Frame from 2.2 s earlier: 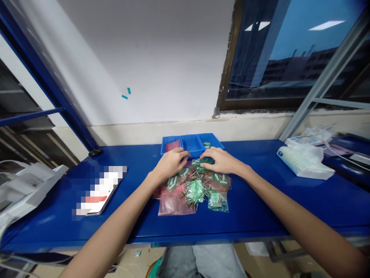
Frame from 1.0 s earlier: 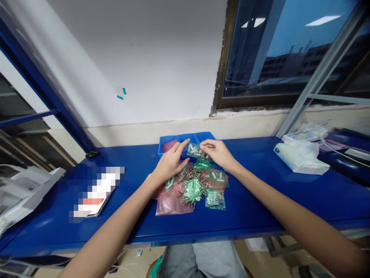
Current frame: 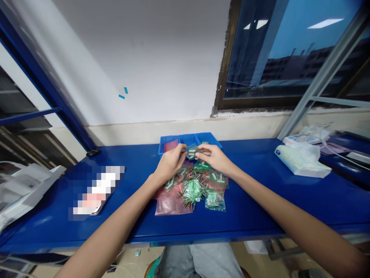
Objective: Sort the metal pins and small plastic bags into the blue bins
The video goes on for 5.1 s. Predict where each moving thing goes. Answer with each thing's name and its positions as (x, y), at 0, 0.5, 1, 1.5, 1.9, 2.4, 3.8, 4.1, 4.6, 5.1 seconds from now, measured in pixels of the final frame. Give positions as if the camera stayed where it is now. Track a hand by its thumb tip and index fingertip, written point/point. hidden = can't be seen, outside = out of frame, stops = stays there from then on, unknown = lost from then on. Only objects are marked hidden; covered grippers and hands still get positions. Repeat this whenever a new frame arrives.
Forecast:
small clear green bag of parts: (193, 153) (193, 150) (190, 147) (191, 149) (195, 153) (210, 133) (205, 144) stops
left hand: (186, 153)/(189, 148) (187, 158)/(192, 149) (185, 153)/(190, 142) (187, 153)/(192, 149) (189, 153)/(193, 148) (183, 150)/(187, 146) (185, 162)/(188, 163) (184, 161)/(188, 163) (189, 164)/(192, 164) (190, 158)/(191, 162)
right hand: (194, 154)/(193, 153) (196, 151)/(194, 151) (196, 150)/(194, 147) (195, 154)/(192, 148) (198, 150)/(197, 148) (215, 133)/(216, 132) (193, 177)/(190, 178) (192, 176)/(191, 180) (193, 160)/(193, 161) (196, 155)/(195, 158)

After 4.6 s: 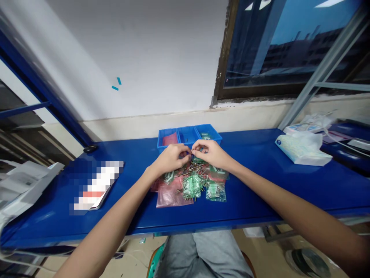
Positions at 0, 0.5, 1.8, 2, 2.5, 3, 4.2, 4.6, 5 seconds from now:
thin metal pin: (191, 152) (192, 149) (194, 147) (193, 147) (190, 151) (193, 147) (194, 140) hidden hidden
left hand: (189, 156)/(192, 157) (190, 150)/(192, 154) (191, 147)/(192, 146) (190, 150)/(191, 149) (190, 152)/(191, 151) (192, 148)/(192, 147) (186, 142)/(187, 139) (180, 142)/(184, 141) (177, 179)/(180, 176)
right hand: (194, 152)/(193, 153) (196, 147)/(195, 150) (194, 148)/(194, 152) (195, 146)/(196, 150) (192, 151)/(191, 151) (194, 151)/(189, 148) (200, 140)/(198, 143) (198, 146)/(194, 147) (216, 191)/(209, 184)

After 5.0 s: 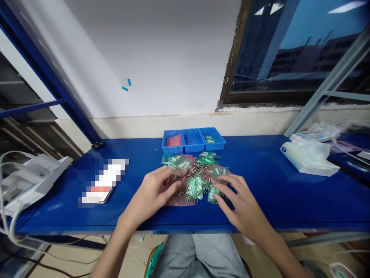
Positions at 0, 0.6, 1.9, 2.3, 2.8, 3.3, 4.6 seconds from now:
bright green bag of white parts: (195, 187) (195, 187) (201, 180) stops
thin metal pin: hidden hidden hidden (190, 157) (195, 150) (193, 149) (194, 135)
left hand: (181, 181)/(184, 177) (180, 197)/(182, 190) (188, 182)/(188, 182) (187, 153)/(184, 159) (192, 152)/(194, 149) (191, 153)/(194, 152) (181, 143)/(184, 138)
right hand: (218, 194)/(212, 187) (195, 198)/(188, 191) (209, 180)/(203, 175) (191, 159)/(190, 162) (199, 150)/(198, 154) (197, 151)/(193, 151) (199, 137)/(197, 140)

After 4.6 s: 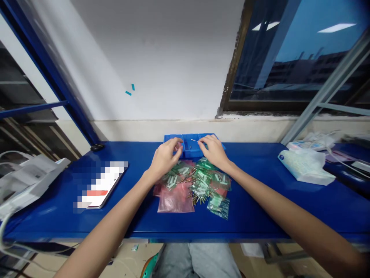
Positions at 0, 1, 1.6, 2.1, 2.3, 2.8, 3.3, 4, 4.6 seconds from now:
thin metal pin: hidden hidden hidden (193, 164) (194, 162) (193, 161) (194, 160) (194, 160) (194, 143)
left hand: (182, 148)/(185, 143) (187, 175)/(190, 174) (187, 174)/(190, 177) (191, 165)/(192, 166) (193, 164)/(195, 163) (190, 162)/(194, 160) (194, 158)/(192, 157) (194, 157)/(194, 156) (178, 149)/(183, 145)
right hand: (199, 143)/(198, 145) (195, 169)/(195, 169) (198, 169)/(195, 170) (196, 163)/(194, 166) (197, 162)/(195, 165) (195, 163)/(195, 163) (196, 160)/(195, 164) (195, 160)/(194, 162) (197, 145)/(196, 146)

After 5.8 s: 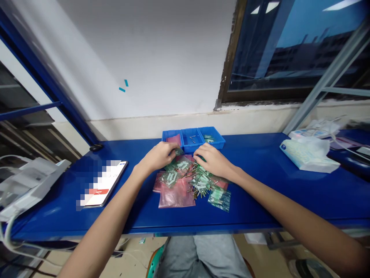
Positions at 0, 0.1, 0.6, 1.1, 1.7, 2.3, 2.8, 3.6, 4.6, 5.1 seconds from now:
small clear green bag of parts: (177, 153) (179, 148) (190, 148) (193, 147) (190, 147) (192, 146) (190, 146) (196, 143) (209, 137) (208, 139)
left hand: (174, 152)/(181, 153) (175, 148)/(182, 148) (186, 148)/(191, 137) (186, 155)/(195, 139) (183, 151)/(193, 138) (192, 156)/(195, 139) (184, 151)/(192, 134) (189, 150)/(193, 142) (184, 145)/(187, 145) (183, 145)/(186, 147)
right hand: (195, 156)/(194, 160) (196, 156)/(193, 158) (195, 151)/(193, 146) (197, 147)/(197, 141) (196, 149)/(193, 143) (197, 146)/(200, 152) (195, 146)/(194, 149) (201, 142)/(199, 134) (212, 135)/(210, 130) (204, 147)/(202, 145)

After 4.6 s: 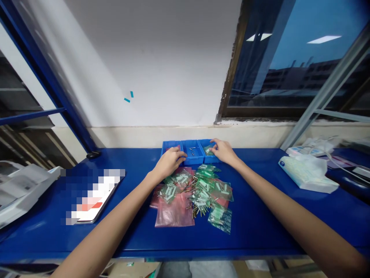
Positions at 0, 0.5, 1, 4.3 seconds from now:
right hand: (212, 148)/(210, 143) (204, 160)/(202, 157) (204, 160)/(201, 156) (215, 172)/(209, 171)

